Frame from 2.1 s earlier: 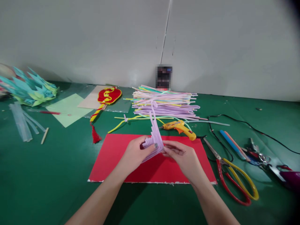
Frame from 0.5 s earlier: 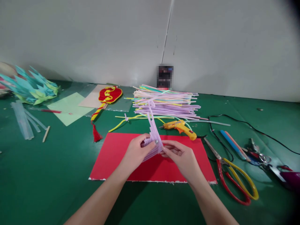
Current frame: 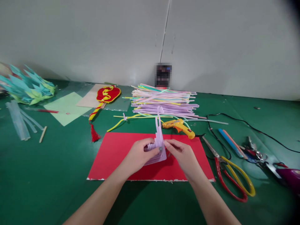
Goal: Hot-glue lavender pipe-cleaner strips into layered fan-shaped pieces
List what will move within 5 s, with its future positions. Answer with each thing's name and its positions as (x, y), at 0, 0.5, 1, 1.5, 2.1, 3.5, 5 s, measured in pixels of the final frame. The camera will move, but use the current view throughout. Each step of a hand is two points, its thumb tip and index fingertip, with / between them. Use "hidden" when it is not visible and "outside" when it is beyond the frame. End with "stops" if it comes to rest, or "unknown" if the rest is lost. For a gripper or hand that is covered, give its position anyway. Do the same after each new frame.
lavender pipe-cleaner fan piece: (158, 148) (158, 148) (158, 148) (157, 148) (151, 147) (150, 148) (150, 150)
yellow hot glue gun: (179, 126) (179, 126) (179, 126) (179, 126) (178, 125) (178, 136) (176, 138)
left hand: (160, 148)/(161, 147) (159, 148)/(160, 149) (160, 148)/(161, 149) (158, 148)/(157, 150) (147, 141)/(149, 138) (149, 144)/(148, 140) (149, 147)/(148, 138)
right hand: (165, 143)/(161, 141) (164, 145)/(163, 143) (164, 145)/(163, 144) (167, 143)/(164, 141) (182, 128)/(189, 125) (180, 146)/(184, 138) (180, 147)/(181, 138)

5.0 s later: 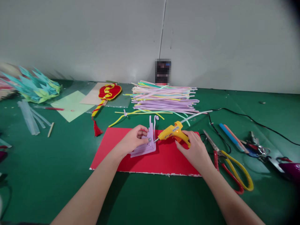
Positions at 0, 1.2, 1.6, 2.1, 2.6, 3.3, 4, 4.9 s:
yellow hot glue gun: (174, 132) (175, 132) (175, 132) (175, 132) (175, 129) (175, 126) (176, 125) (180, 119)
right hand: (178, 141)/(180, 133) (178, 141)/(180, 133) (179, 141)/(180, 133) (179, 141)/(181, 133) (179, 138)/(180, 132) (178, 135)/(181, 129) (178, 133)/(181, 127) (179, 126)/(185, 120)

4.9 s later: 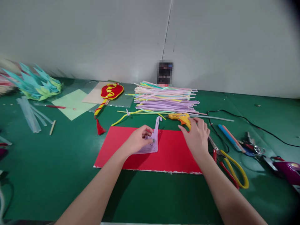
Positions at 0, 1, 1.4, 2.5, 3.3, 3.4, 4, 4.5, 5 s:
right hand: (181, 126)/(186, 120) (160, 153)/(156, 154) (160, 153)/(156, 154) (162, 138)/(160, 134) (165, 138)/(157, 133) (165, 138)/(157, 131) (166, 138)/(161, 133) (165, 138)/(157, 132) (163, 141)/(161, 139)

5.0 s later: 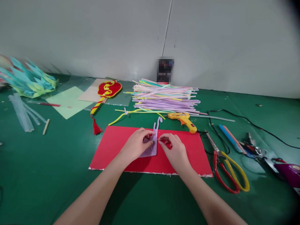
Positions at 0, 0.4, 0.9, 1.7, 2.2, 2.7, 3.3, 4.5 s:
right hand: (162, 142)/(160, 139) (160, 143)/(158, 140) (159, 143)/(158, 140) (164, 139)/(160, 135) (164, 139)/(159, 134) (162, 141)/(159, 139) (160, 142)/(160, 142) (161, 148)/(161, 148)

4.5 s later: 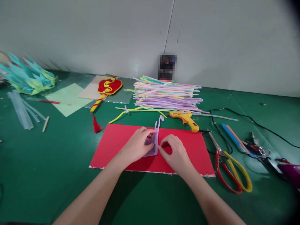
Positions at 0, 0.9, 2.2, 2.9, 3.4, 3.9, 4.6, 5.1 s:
lavender pipe-cleaner fan piece: (154, 145) (154, 145) (153, 145) (153, 145) (152, 146) (149, 136) (148, 139) (160, 143)
left hand: (152, 143)/(157, 133) (152, 143)/(157, 133) (153, 145)/(157, 133) (153, 146)/(157, 134) (150, 143)/(156, 131) (147, 130)/(146, 118) (144, 138)/(139, 131) (157, 145)/(161, 142)
right hand: (162, 146)/(162, 147) (160, 145)/(162, 147) (162, 147)/(163, 149) (160, 148)/(162, 151) (162, 144)/(163, 146) (173, 134)/(175, 135) (172, 135)/(174, 136) (175, 133)/(174, 137)

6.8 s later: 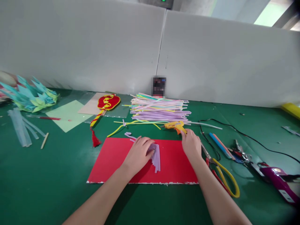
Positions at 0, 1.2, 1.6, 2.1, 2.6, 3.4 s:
lavender pipe-cleaner fan piece: (155, 153) (154, 153) (154, 153) (155, 147) (158, 139) (153, 147)
yellow hot glue gun: (178, 128) (174, 133) (171, 136) (172, 136) (181, 134) (176, 139)
left hand: (152, 150)/(156, 143) (149, 152)/(147, 153) (149, 154)/(147, 154) (151, 145)/(149, 154) (157, 146)/(156, 142) (156, 146)/(155, 146)
right hand: (182, 132)/(184, 132) (173, 138)/(170, 142) (169, 140)/(165, 144) (171, 140)/(165, 144) (181, 138)/(170, 143) (176, 144)/(166, 148)

